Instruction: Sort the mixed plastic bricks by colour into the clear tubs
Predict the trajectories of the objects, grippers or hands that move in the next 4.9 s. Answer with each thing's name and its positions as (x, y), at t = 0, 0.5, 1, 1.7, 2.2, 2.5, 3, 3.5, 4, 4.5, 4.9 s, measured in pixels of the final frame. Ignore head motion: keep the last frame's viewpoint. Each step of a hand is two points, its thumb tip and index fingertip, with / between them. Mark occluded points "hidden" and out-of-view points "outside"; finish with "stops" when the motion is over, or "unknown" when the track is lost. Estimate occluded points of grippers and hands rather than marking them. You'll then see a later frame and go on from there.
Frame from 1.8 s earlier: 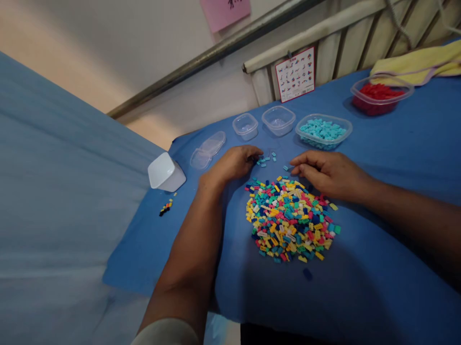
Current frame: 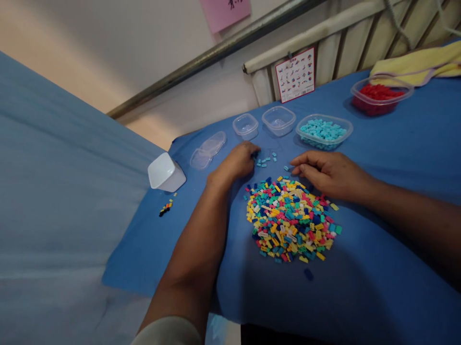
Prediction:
bunch of light blue bricks: (264, 160) (270, 163) (275, 161) (275, 158) (281, 162) (280, 162) (278, 162) (275, 151) (328, 113) hidden hidden
left hand: (248, 161)/(262, 154) (258, 176)/(264, 158) (272, 169)/(276, 160) (270, 163)/(279, 153) (285, 169)/(290, 158) (279, 164)/(286, 162) (273, 167)/(278, 164) (276, 152)/(277, 146) (317, 116)/(328, 114) (268, 166)/(279, 163) (273, 165)/(283, 164)

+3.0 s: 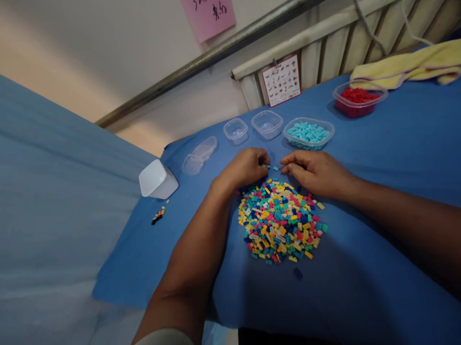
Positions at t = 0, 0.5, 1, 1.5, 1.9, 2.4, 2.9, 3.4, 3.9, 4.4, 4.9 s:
bunch of light blue bricks: (267, 166) (263, 156) (311, 118) hidden hidden hidden hidden hidden hidden hidden hidden
single light blue brick: (276, 169) (276, 169) (276, 169) (276, 169) (276, 169) (275, 161) (308, 126) hidden hidden hidden hidden
left hand: (263, 171)/(268, 168) (265, 156)/(266, 151) (301, 121)/(312, 118) (258, 170)/(269, 166) (263, 169)/(273, 167) (269, 162)/(273, 161) (299, 130)/(309, 127) (301, 128)/(312, 128) (247, 171)/(252, 168) (270, 187)/(275, 188) (272, 187)/(273, 190)

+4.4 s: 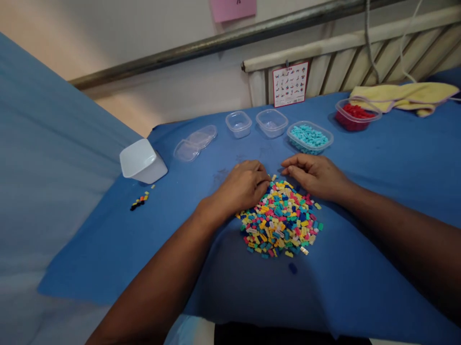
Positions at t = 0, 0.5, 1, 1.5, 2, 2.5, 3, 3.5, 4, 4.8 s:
small pale brick: hidden hidden (277, 183) (279, 173) (283, 175) hidden hidden hidden hidden hidden
left hand: (270, 183)/(273, 185) (271, 184)/(272, 187) (275, 188)/(280, 187) (280, 172)/(280, 170) (281, 175)/(279, 160) (239, 153)/(242, 152) (240, 156)/(242, 153) (240, 156)/(244, 154) (241, 158)/(246, 155) (245, 162)/(249, 157)
right hand: (288, 171)/(280, 168) (288, 174)/(279, 171) (287, 176)/(279, 176) (287, 180)/(280, 176) (287, 177)/(284, 175) (328, 138)/(322, 135) (324, 151)/(315, 148) (316, 164)/(303, 162) (307, 179)/(297, 178) (307, 178)/(297, 178)

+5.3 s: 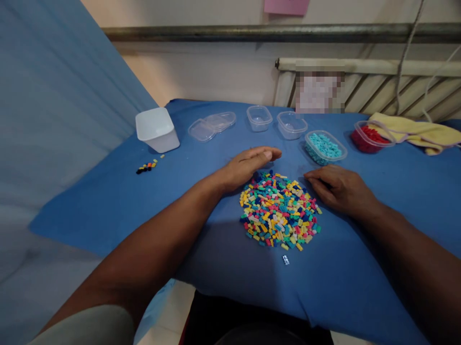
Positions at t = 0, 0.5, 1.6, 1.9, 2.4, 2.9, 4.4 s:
pile of mixed coloured bricks: (279, 210) (283, 206) (279, 200) (276, 199) (268, 198) stops
clear tub of light blue bricks: (325, 148) (325, 148) (322, 145) (322, 145) (321, 144) (338, 129) (357, 138)
left hand: (276, 156)/(283, 154) (302, 253)/(313, 214) (282, 196)/(289, 180) (266, 174)/(268, 161) (254, 161)/(259, 155) (254, 160)/(260, 159) (257, 165)/(259, 168)
right hand: (311, 182)/(303, 180) (310, 180)/(301, 178) (325, 158)/(329, 151) (324, 161)/(324, 156) (325, 157)/(324, 156) (339, 140)/(339, 138) (301, 134)/(301, 122)

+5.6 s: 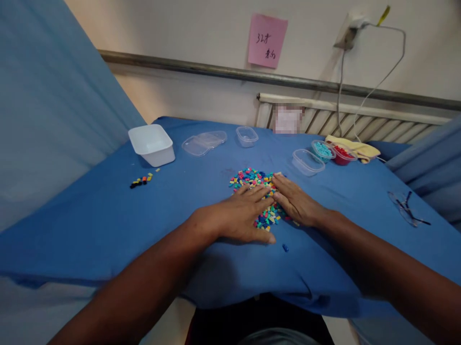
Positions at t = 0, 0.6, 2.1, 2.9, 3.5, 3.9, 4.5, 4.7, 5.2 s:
pile of mixed coloured bricks: (261, 197) (256, 199) (248, 201) (250, 193) (254, 195) (252, 190) (253, 195) stops
left hand: (277, 243)/(279, 199) (258, 189)/(257, 174) (226, 150)/(239, 155) (225, 149)/(237, 155) (251, 174)/(254, 172) (225, 148)/(239, 155) (223, 149)/(235, 155) (247, 172)/(250, 167) (248, 174)/(248, 167)
right hand: (275, 195)/(269, 179) (254, 167)/(245, 164) unknown

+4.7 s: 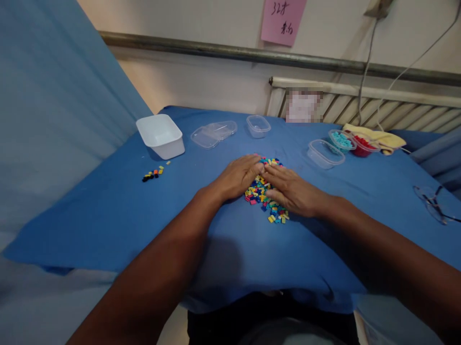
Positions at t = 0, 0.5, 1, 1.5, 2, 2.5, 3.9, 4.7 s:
pile of mixed coloured bricks: (268, 189) (269, 187) (275, 187) (277, 187) (278, 187) (278, 187) (268, 186) (272, 188)
left hand: (262, 164)/(263, 159) (263, 166)/(260, 158) (263, 168)/(260, 160) (273, 178)/(265, 164) (281, 196)/(275, 174) (267, 204)/(262, 177) (310, 215)/(299, 185) (296, 193)/(280, 171)
right hand: (264, 195)/(256, 174) (251, 200)/(249, 173) (277, 234)/(263, 199) (311, 179)/(300, 175) (314, 178)/(303, 177) (310, 185)/(300, 185) (309, 183)/(300, 182) (309, 181)/(301, 182)

